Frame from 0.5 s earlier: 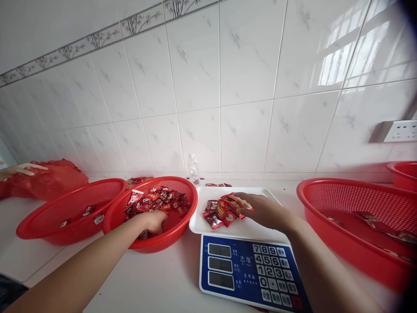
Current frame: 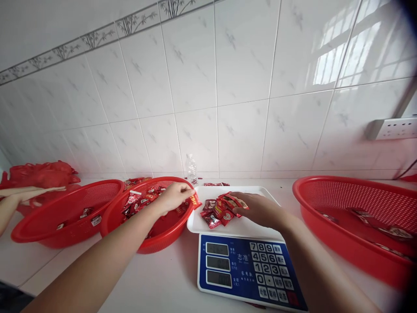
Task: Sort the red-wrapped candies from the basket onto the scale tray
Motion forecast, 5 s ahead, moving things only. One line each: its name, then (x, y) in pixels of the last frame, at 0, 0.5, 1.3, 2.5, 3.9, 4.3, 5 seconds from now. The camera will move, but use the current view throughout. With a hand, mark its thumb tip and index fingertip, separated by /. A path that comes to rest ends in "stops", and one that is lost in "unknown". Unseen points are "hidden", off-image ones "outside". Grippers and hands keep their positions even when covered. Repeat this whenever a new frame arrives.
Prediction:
large red and gold snack packet: (233, 203) (232, 197) (231, 202) (212, 211) (215, 213) (214, 211) (237, 206)
small red candy with yellow lettering: (195, 200) (220, 202) (221, 208) stops
left hand: (195, 192)/(190, 199) (221, 188)/(222, 191) (213, 219)/(218, 208) (197, 210)/(197, 211) (202, 225)/(194, 203) (201, 220)/(191, 197) (209, 219)/(212, 200)
right hand: (235, 207)/(226, 197) (230, 196)/(226, 196) (234, 205)/(231, 204) (210, 227)/(208, 219) (217, 207)/(222, 220) (213, 214)/(209, 214) (242, 196)/(242, 184)

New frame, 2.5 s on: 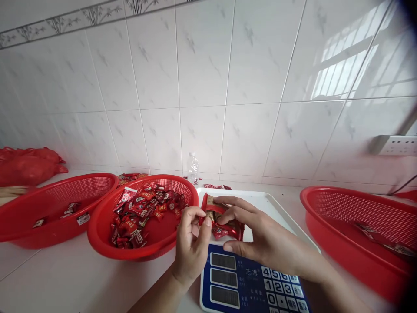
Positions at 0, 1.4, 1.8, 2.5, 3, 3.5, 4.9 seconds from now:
large red and gold snack packet: (222, 217) (228, 221) (226, 218) (244, 212) (238, 212) (244, 207) (244, 207)
left hand: (207, 217)/(207, 217) (215, 235)/(206, 208) (215, 230)/(203, 201) (217, 226)/(221, 204) (218, 228)/(223, 205) (206, 218)/(201, 197) (222, 225)/(216, 199)
right hand: (224, 239)/(221, 228) (239, 216)/(240, 232) (233, 224)/(224, 224) (251, 202)/(249, 188) (234, 221)/(224, 208) (213, 227)/(204, 221) (246, 213)/(235, 197)

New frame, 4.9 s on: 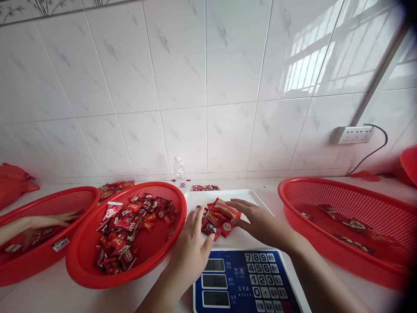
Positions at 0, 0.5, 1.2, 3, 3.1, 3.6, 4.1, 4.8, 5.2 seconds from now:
red plastic basket of candies: (128, 233) (128, 233) (128, 233) (126, 197) (126, 207) (140, 220) (138, 216) stops
left hand: (209, 232)/(203, 207) (216, 242)/(215, 213) (170, 249)/(173, 230) (113, 239)/(113, 223) (107, 253)/(107, 234) (112, 263)/(115, 249) (136, 231)/(140, 216) (144, 228)/(133, 229) (151, 228)/(147, 226)
right hand: (230, 217)/(220, 202) (241, 244)/(234, 227) (243, 251)/(236, 237) (251, 250)/(242, 241) stops

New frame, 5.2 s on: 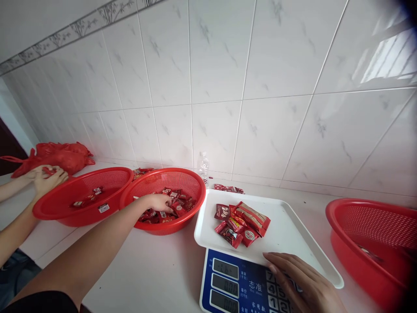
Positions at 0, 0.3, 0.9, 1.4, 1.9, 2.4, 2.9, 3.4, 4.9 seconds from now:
red candy packet with round white label: hidden hidden hidden (213, 193) (272, 208) (267, 205) (264, 240) (279, 214) (277, 221)
maroon candy packet with white lettering: hidden hidden hidden hidden (230, 203) (242, 228) (243, 238) (253, 233) (255, 241)
left hand: (171, 214)/(167, 211) (173, 217)/(176, 212) (176, 204)/(174, 202) (200, 188)/(197, 186) (220, 202)/(219, 194) (232, 225)/(230, 205) (235, 225)/(227, 244) (224, 217)/(238, 251) (253, 251)/(251, 244)
right hand: (274, 270)/(264, 258) (273, 269)/(263, 258) (272, 269)/(262, 258) (276, 257)/(264, 243) (269, 213)/(263, 182) (280, 225)/(259, 213) (258, 233)/(249, 248) (267, 239)/(252, 226) (264, 247)/(248, 244)

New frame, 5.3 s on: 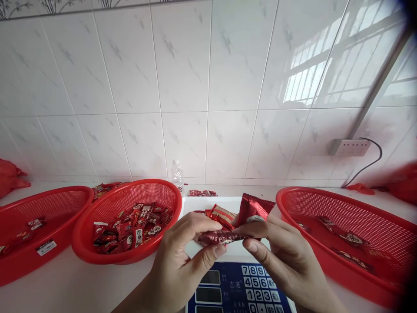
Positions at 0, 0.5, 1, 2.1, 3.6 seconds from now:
red candy packet with round white label: (254, 214) (248, 226) (228, 244) (158, 217) (139, 229)
maroon candy packet with white lettering: (220, 237) (211, 224) (209, 241) (176, 236) (160, 253)
left hand: (221, 246)/(224, 233) (207, 223)/(206, 206) (220, 233)/(228, 236) (145, 208)/(160, 210) (118, 225)/(145, 214)
right hand: (241, 240)/(234, 240) (249, 239)/(242, 202) (231, 257)/(218, 208) (215, 234)/(207, 214) (195, 245)/(189, 213)

